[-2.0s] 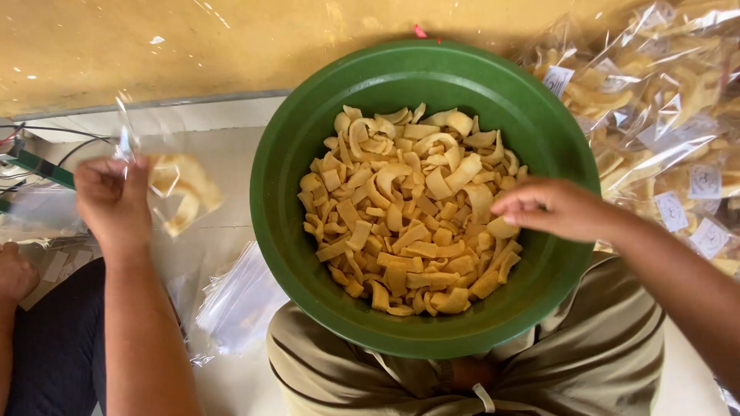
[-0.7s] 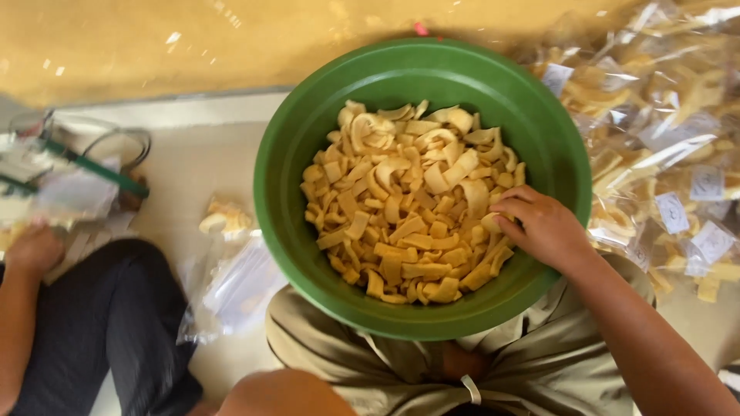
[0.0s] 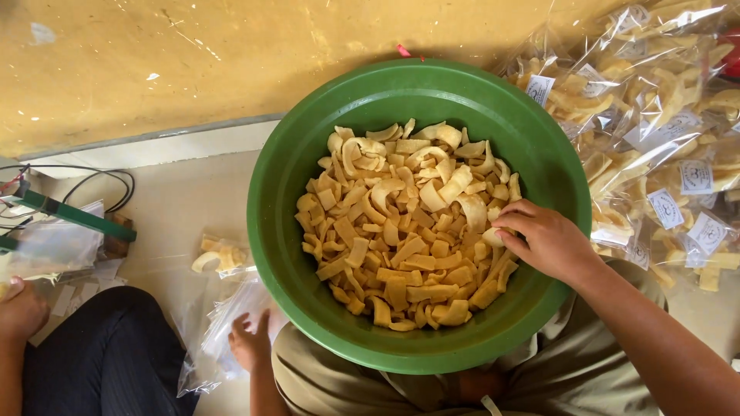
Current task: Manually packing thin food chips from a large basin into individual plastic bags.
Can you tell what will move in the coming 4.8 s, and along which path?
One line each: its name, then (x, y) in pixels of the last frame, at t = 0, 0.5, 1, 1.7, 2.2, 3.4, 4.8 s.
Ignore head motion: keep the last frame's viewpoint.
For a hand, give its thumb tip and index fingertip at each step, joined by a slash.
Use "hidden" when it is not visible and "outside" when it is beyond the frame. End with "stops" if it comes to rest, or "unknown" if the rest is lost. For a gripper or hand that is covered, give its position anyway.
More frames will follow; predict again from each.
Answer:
clear plastic bag: hidden (194, 313) (341, 143) (414, 132) (422, 146) (399, 169) (363, 142)
left hand: (21, 260)/(5, 268) (26, 291)/(9, 292) (242, 195)/(245, 194) (391, 147)/(377, 143) (413, 194)/(414, 163) (385, 156)/(374, 142) (334, 130)/(353, 133)
right hand: (503, 235)/(500, 229) (504, 233)/(497, 225) (391, 102)/(375, 97) (488, 77)/(470, 56) (476, 79)/(456, 60) (429, 117)/(395, 105) (388, 163)/(386, 167)

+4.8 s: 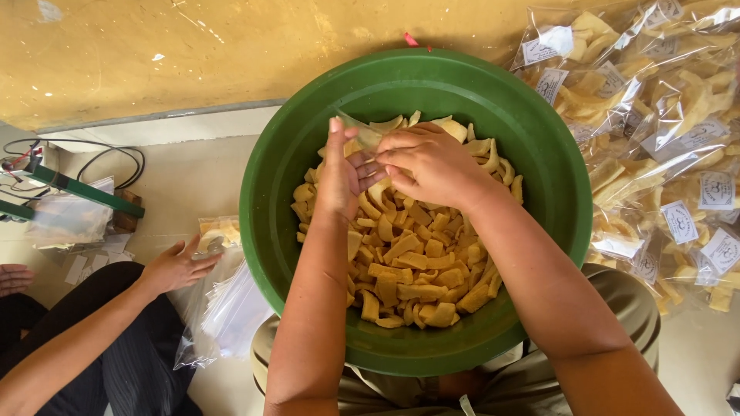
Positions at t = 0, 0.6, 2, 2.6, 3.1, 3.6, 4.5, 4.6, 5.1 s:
clear plastic bag: (364, 139) (338, 116) (265, 150) (273, 149) (284, 148) (324, 128) (365, 144) (347, 134) (338, 143)
long straight chip: hidden hidden hidden (380, 159) (382, 172) (374, 163) (368, 164) (351, 163) (338, 165)
left hand: (334, 125)/(358, 127) (345, 140)/(328, 121) (269, 139)/(264, 144) (281, 139)/(275, 145) (293, 138)/(292, 141) (346, 133)/(332, 131) (325, 137)/(321, 131) (312, 140)/(314, 136) (297, 147)/(296, 144)
right hand: (388, 163)/(387, 166) (387, 150)/(378, 151) (388, 190)/(390, 178) (419, 166)/(420, 163) (422, 178)/(422, 177) (415, 167)/(411, 172) (402, 154)/(387, 137) (393, 139)/(379, 120) (388, 204)/(395, 198)

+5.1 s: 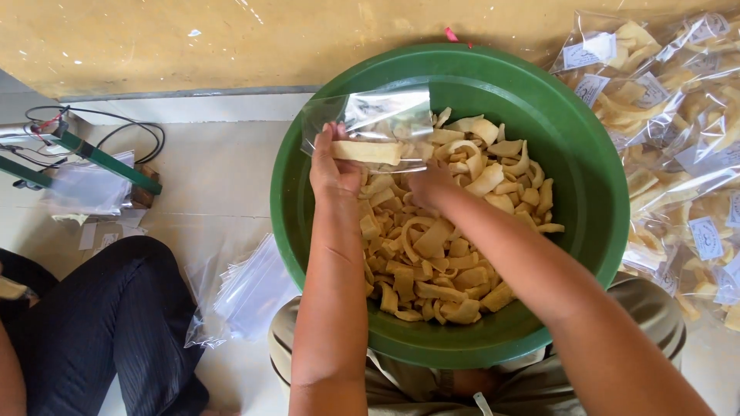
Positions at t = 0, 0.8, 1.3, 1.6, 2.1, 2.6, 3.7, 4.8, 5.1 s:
clear plastic bag: (368, 129) (368, 133) (374, 137) (375, 137) (396, 134) (412, 140) (399, 92) (396, 94) (415, 110)
long straight chip: (367, 151) (371, 154) (378, 156) (387, 159) (409, 154) (399, 154) (388, 118) (383, 123) (407, 138)
medium flat chip: hidden (469, 145) (464, 158) (465, 152) (441, 142) (408, 135) (367, 98) (358, 108) (384, 118)
small square chip: hidden hidden hidden hidden hidden hidden hidden (456, 155) (525, 88)
left hand: (327, 131)/(325, 127) (326, 127)/(319, 135) (332, 121)/(317, 130) (342, 121)/(323, 128) (363, 120)/(344, 124) (371, 125)/(372, 126) (348, 118)/(369, 105) (343, 117)/(349, 116) (369, 130)/(373, 122)
right hand: (410, 195)/(417, 190) (481, 148)/(491, 134) (480, 159)/(488, 147) (480, 155)/(486, 143) (458, 144)/(475, 143) (447, 164)/(442, 139) (530, 69)/(523, 69) (460, 163)/(467, 155) (535, 94)/(541, 84)

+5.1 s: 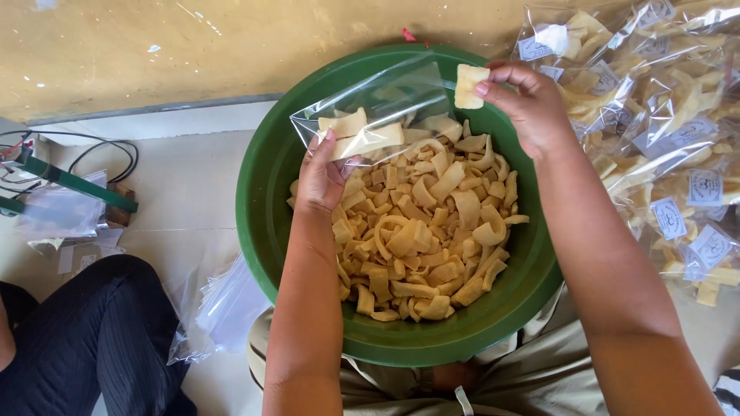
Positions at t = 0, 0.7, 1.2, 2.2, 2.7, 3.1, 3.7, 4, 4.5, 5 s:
clear plastic bag: (372, 113) (393, 124) (384, 133) (348, 97) (375, 118) (411, 137) (407, 136) (435, 121) (360, 120) (279, 124)
long straight chip: (368, 141) (401, 145) (388, 151) (348, 124) (371, 145) (398, 159) (400, 156) (389, 154) (370, 151) (290, 149)
medium flat chip: (343, 124) (374, 125) (362, 132) (314, 117) (333, 130) (368, 134) (373, 135) hidden hidden hidden
small square chip: (471, 87) (416, 108) (394, 118) (334, 97) (364, 118) (402, 126) (402, 126) hidden hidden hidden
short curved chip: hidden hidden hidden hidden (491, 75) (434, 121) (429, 125) hidden hidden hidden
left hand: (328, 136)/(334, 127) (360, 139)/(366, 126) (348, 135)/(358, 117) (297, 123)/(315, 126) (326, 131)/(336, 113) (355, 137)/(373, 121) (361, 139)/(373, 119) (417, 167)/(377, 102) (335, 115)/(344, 107) (221, 116)/(234, 106)
right hand: (480, 91)/(485, 82) (439, 117)/(431, 99) (440, 118)/(415, 118) (387, 200)/(386, 202) (518, 88)/(512, 76) (461, 126)/(455, 108) (464, 126)/(437, 115) (440, 87)/(435, 94) (456, 80)/(437, 50) (480, 120)/(480, 99)

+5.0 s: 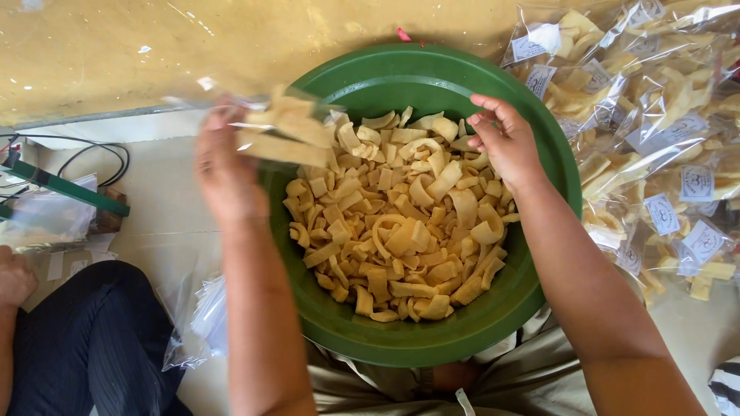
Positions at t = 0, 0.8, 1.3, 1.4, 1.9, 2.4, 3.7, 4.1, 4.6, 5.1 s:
clear plastic bag: (272, 125) (210, 248) stops
clear plastic bag: hidden hidden hidden hidden hidden (91, 218) (360, 141) (357, 141) (360, 144) (370, 145)
left hand: (212, 118)/(225, 108) (200, 273)/(189, 285) (262, 309)/(234, 304) (264, 308)/(243, 304) (99, 283)/(102, 277) (72, 234)/(51, 221) (372, 148)/(346, 130) (365, 145)/(338, 132) (368, 144)/(345, 132) (376, 148)/(357, 135)
right hand: (474, 120)/(474, 99) (479, 131)/(476, 111) (475, 125)/(472, 106) (475, 124)/(473, 107) (474, 132)/(469, 112) (460, 123)/(452, 107) (448, 212)/(439, 208) (479, 193)/(482, 190) (435, 192)/(434, 183) (439, 182)/(443, 169)

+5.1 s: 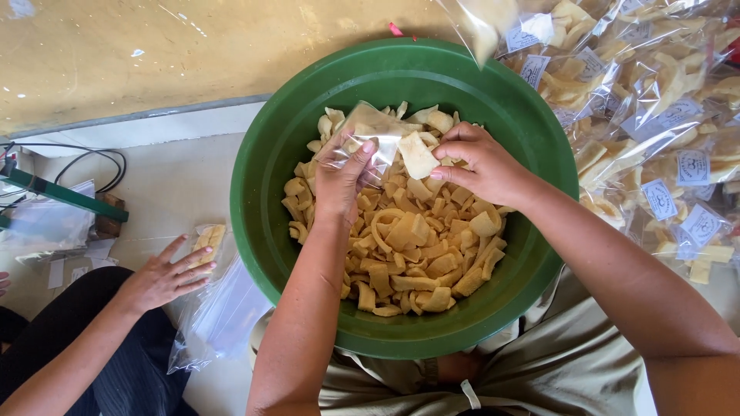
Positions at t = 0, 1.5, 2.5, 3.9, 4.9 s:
clear plastic bag: (363, 141) (365, 122) (334, 101) (336, 137) (339, 111)
wide curved chip: (417, 155) (389, 144) (357, 166) (363, 150) (371, 135)
left hand: (369, 144)/(350, 132) (381, 148)/(359, 127) (295, 142)/(357, 120) (343, 140)/(323, 127) (394, 162)/(376, 135)
right hand: (434, 176)/(437, 163) (408, 167)/(409, 152) (376, 186)/(375, 188) (385, 171)/(396, 159) (395, 161)/(384, 160)

